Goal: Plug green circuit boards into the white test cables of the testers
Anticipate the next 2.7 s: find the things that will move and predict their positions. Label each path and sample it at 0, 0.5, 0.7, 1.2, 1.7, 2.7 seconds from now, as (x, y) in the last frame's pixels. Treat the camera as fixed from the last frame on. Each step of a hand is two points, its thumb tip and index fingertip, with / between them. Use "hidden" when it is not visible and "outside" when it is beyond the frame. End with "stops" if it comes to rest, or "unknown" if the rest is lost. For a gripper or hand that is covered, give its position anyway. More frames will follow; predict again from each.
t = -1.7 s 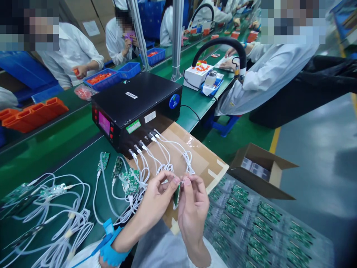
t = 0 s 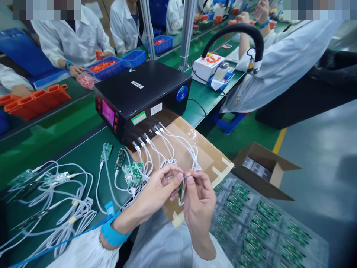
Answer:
green circuit board: (182, 189) (186, 184) (181, 179) (179, 173) (187, 158) (168, 171)
white test cable: (194, 156) (187, 156) (175, 163) (176, 165) (179, 168) (135, 198)
left hand: (186, 172)/(184, 176) (191, 168)/(185, 174) (186, 161)/(183, 168) (179, 156)/(179, 166) (151, 157)/(154, 149) (73, 211)/(100, 193)
right hand: (187, 178)/(189, 175) (191, 181)/(195, 171) (186, 197)/(190, 191) (184, 195)/(181, 198) (181, 179)/(183, 184) (173, 195)/(171, 184)

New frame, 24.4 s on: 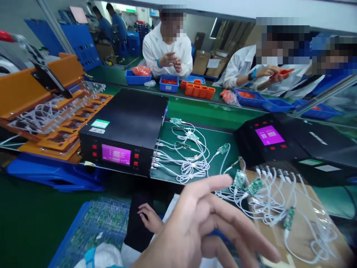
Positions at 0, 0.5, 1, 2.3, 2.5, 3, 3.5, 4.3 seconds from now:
green circuit board: (182, 146) (182, 146) (182, 146) (189, 146) (190, 145) (198, 135) (200, 132) (210, 117)
white test cable: hidden hidden hidden (186, 165) (187, 164) (192, 155) (196, 155) (197, 140)
left hand: (239, 221)/(235, 175) (201, 185)/(200, 152) (167, 129)/(166, 124) (185, 142)/(188, 147) (185, 143)/(188, 149) (189, 142)/(192, 145) (196, 140)/(199, 150) (190, 140)/(190, 147)

